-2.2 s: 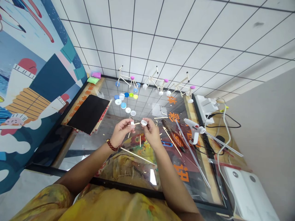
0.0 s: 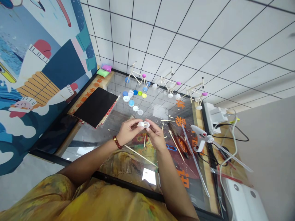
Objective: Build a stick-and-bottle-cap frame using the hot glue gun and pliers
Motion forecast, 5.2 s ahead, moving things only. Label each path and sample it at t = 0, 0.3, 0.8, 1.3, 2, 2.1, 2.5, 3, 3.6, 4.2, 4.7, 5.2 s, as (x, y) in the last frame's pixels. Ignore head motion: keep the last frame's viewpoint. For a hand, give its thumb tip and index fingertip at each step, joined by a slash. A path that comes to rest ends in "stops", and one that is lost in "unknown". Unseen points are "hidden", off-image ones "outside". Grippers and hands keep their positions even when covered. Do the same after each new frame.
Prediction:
white bottle cap on a short wooden stick: (141, 124) (141, 123) (142, 124) (141, 121) (144, 127) (144, 127) (144, 125) (143, 125) (141, 126) (140, 125) (139, 125) (138, 130)
white bottle cap: (146, 125) (145, 125) (144, 126) (143, 124) (144, 129) (144, 129) (145, 126) (146, 125) (144, 127) (143, 125) (142, 126) (141, 130)
left hand: (144, 127)/(144, 122) (142, 126)/(144, 121) (140, 126)/(146, 120) (141, 127)/(143, 116) (142, 130)/(147, 125) (143, 130)/(147, 126) (144, 130)/(143, 125) (142, 127)/(143, 123) (144, 130)/(145, 123) (143, 130)/(144, 121) (141, 128)/(143, 123) (144, 133)/(146, 128)
right hand: (146, 128)/(145, 120) (145, 129)/(144, 122) (144, 129)/(143, 121) (145, 128)/(144, 127) (144, 132)/(145, 122) (144, 131)/(145, 123) (142, 131)/(147, 121) (144, 129)/(146, 121) (144, 130)/(143, 123) (146, 129)/(144, 125) (145, 129)/(142, 128) (146, 129)/(143, 131)

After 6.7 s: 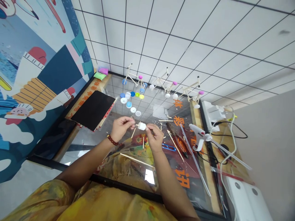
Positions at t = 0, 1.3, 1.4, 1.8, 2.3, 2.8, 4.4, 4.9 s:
white bottle cap on a short wooden stick: (140, 126) (138, 127) (138, 126) (138, 127) (136, 127) (133, 120) (140, 154) (144, 153)
white bottle cap: (143, 127) (141, 127) (140, 126) (141, 128) (139, 128) (135, 121) (143, 154) (147, 154)
left hand: (135, 122)/(134, 121) (141, 130)/(141, 124) (141, 130)/(142, 123) (141, 130)/(142, 124) (141, 132)/(141, 125) (131, 116)/(135, 121) unknown
right hand: (147, 128)/(145, 128) (144, 129)/(142, 128) (142, 131)/(142, 123) (142, 130)/(141, 125) (141, 131)/(139, 125) (145, 129)/(148, 136) (138, 161)/(139, 148) (142, 160)/(142, 146)

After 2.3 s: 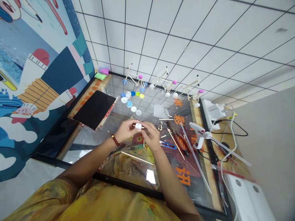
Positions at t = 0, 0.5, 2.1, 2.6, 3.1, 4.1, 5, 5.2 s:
white bottle cap on a short wooden stick: (137, 126) (134, 119) (141, 152) (144, 151) (160, 139) (149, 140) (141, 127) (141, 124)
white bottle cap: (140, 126) (136, 119) (144, 152) (147, 151) (164, 140) (152, 141) (144, 128) (144, 125)
left hand: (142, 131)/(141, 123) (132, 115)/(135, 120) unknown
right hand: (141, 129)/(139, 124) (146, 127)/(148, 134) (139, 158)/(140, 146) (142, 157)/(143, 144) (157, 146)/(165, 135) (151, 144)/(149, 138) (199, 137)/(206, 137) (195, 131)/(201, 131)

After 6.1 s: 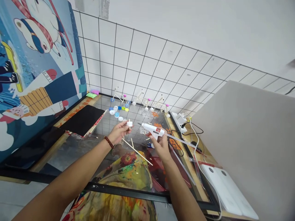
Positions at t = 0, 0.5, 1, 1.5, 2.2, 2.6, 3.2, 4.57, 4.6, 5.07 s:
white bottle cap on a short wooden stick: (129, 124) (130, 126) (127, 124) (127, 122) (129, 124) (128, 124) (135, 132) (139, 137) stops
white bottle cap: (131, 124) (132, 127) (129, 125) (128, 123) (131, 125) (130, 124) (138, 133) (141, 138) stops
white hot glue gun: (153, 130) (149, 134) (156, 130) (148, 133) (154, 130) stops
left hand: (130, 127)/(130, 122) (131, 129)/(132, 124) (128, 125)/(129, 122) (129, 124)/(127, 121) (129, 123)/(128, 125) (128, 125)/(127, 122) (136, 134)/(137, 131) (141, 140)/(140, 135) stops
right hand: (150, 136)/(156, 130) (147, 139)/(152, 131) (153, 134)/(158, 127) (148, 137)/(151, 129) (153, 136)/(160, 129) (155, 140)/(164, 146) (141, 141)/(143, 137) (140, 142)/(140, 136) stops

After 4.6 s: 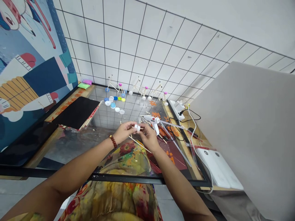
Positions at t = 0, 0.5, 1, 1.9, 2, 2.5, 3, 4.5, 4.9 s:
white bottle cap on a short wooden stick: (136, 127) (135, 128) (131, 121) (126, 116) (126, 116) (127, 117) stops
white bottle cap: (138, 128) (138, 128) (134, 121) (128, 115) (128, 115) (129, 115) (129, 115) (130, 116) (131, 117)
white hot glue gun: (153, 121) (153, 121) (151, 120) (150, 120) (148, 121) (143, 124) (144, 124) (145, 122) (146, 123)
left hand: (139, 130)/(138, 125) (137, 130)/(137, 125) (133, 123)/(132, 119) (127, 117)/(123, 115) (126, 117)/(123, 115) (127, 119)/(124, 116) (128, 119)/(124, 116) (130, 121)/(126, 115) (131, 121)/(127, 116)
right hand: (138, 132)/(137, 126) (138, 132)/(137, 127) (149, 125)/(152, 130) (149, 125)/(149, 120) (147, 127)/(147, 122) (143, 129)/(142, 124) (143, 129)/(143, 124) (145, 128)/(146, 124) (145, 128)/(146, 122)

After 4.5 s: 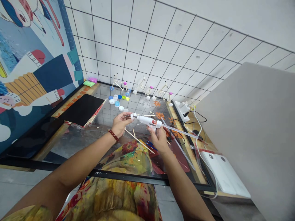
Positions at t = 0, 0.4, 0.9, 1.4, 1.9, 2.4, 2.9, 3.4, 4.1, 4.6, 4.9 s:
white bottle cap: (135, 115) (135, 116) (134, 115) (135, 114) (134, 113) (134, 113) (133, 114) (136, 115) (134, 122) stops
white hot glue gun: (150, 122) (151, 122) (151, 122) (151, 122) (150, 123) (151, 122) (152, 122) (158, 119) (154, 123) stops
right hand: (149, 128)/(150, 124) (150, 128)/(151, 122) (149, 128)/(150, 123) (149, 128)/(150, 123) (149, 129)/(150, 123) (150, 128)/(152, 123) (151, 128)/(153, 122) (155, 126)/(158, 120) (153, 129)/(153, 124) stops

